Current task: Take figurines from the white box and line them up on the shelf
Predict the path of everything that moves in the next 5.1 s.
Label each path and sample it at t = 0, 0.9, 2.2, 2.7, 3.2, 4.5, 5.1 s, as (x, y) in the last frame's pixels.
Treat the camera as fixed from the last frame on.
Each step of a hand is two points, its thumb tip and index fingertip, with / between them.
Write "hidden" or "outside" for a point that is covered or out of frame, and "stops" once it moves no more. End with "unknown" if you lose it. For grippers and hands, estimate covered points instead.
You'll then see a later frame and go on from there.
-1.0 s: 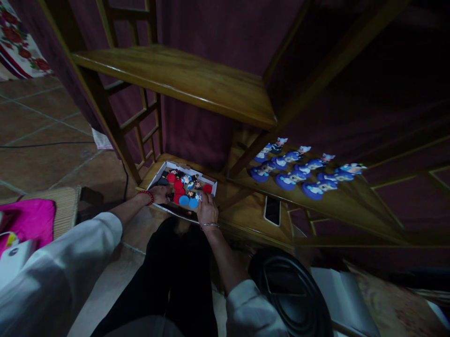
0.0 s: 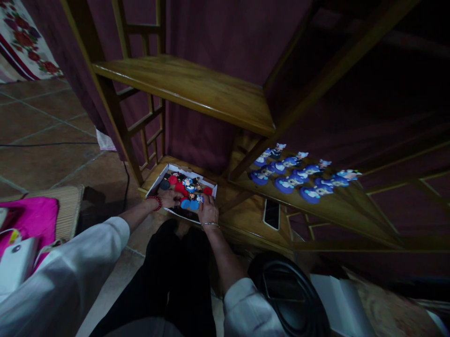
left hand: (178, 203)/(183, 200) (178, 202)/(182, 199) (183, 195)/(183, 188) (185, 194)/(184, 188) (186, 193)/(188, 191) unknown

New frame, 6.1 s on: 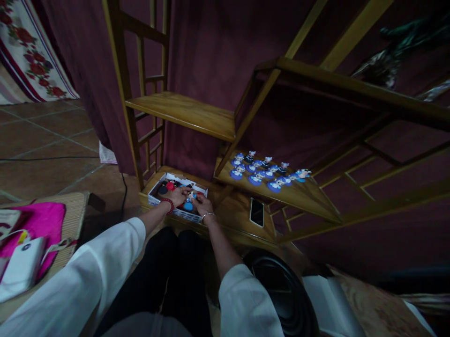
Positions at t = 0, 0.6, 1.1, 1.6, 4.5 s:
left hand: (188, 197)/(192, 190) (190, 198)/(190, 197) (191, 198)/(191, 200) (184, 205)/(186, 205) (197, 206)/(196, 205)

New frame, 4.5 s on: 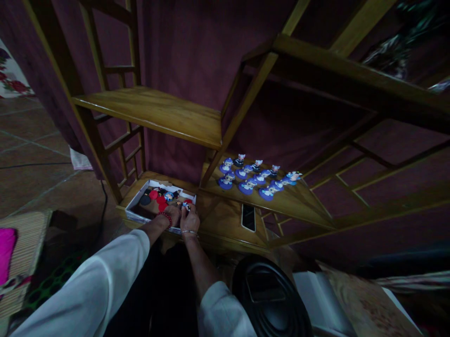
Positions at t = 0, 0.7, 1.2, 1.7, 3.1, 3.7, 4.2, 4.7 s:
small white, blue and black figurine: (187, 207) (188, 208) (185, 215) (183, 225) (182, 232) (177, 228) (175, 224) (175, 224)
round light blue figurine base: hidden hidden (172, 215) hidden (169, 246) (166, 238) (164, 234) (160, 235)
left hand: (184, 216)/(183, 216) (177, 219)/(181, 208) (173, 217)/(173, 213) unknown
right hand: (185, 208)/(188, 206) (187, 209)/(189, 205) (184, 214)/(186, 210) (179, 226)/(182, 220) (179, 233)/(182, 228) (175, 230)/(178, 224) (172, 224)/(176, 218) (171, 225)/(174, 217)

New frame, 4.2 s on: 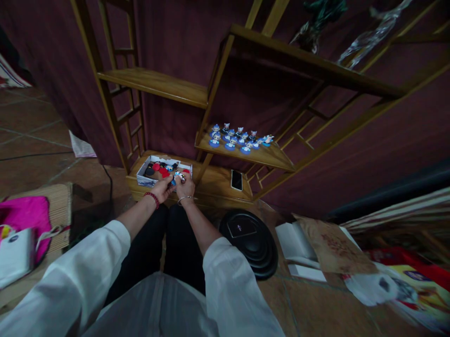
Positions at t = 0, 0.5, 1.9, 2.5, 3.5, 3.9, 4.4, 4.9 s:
left hand: (173, 177)/(174, 176) (169, 181)/(171, 178) (171, 179)/(173, 177) (178, 182)/(174, 177) stops

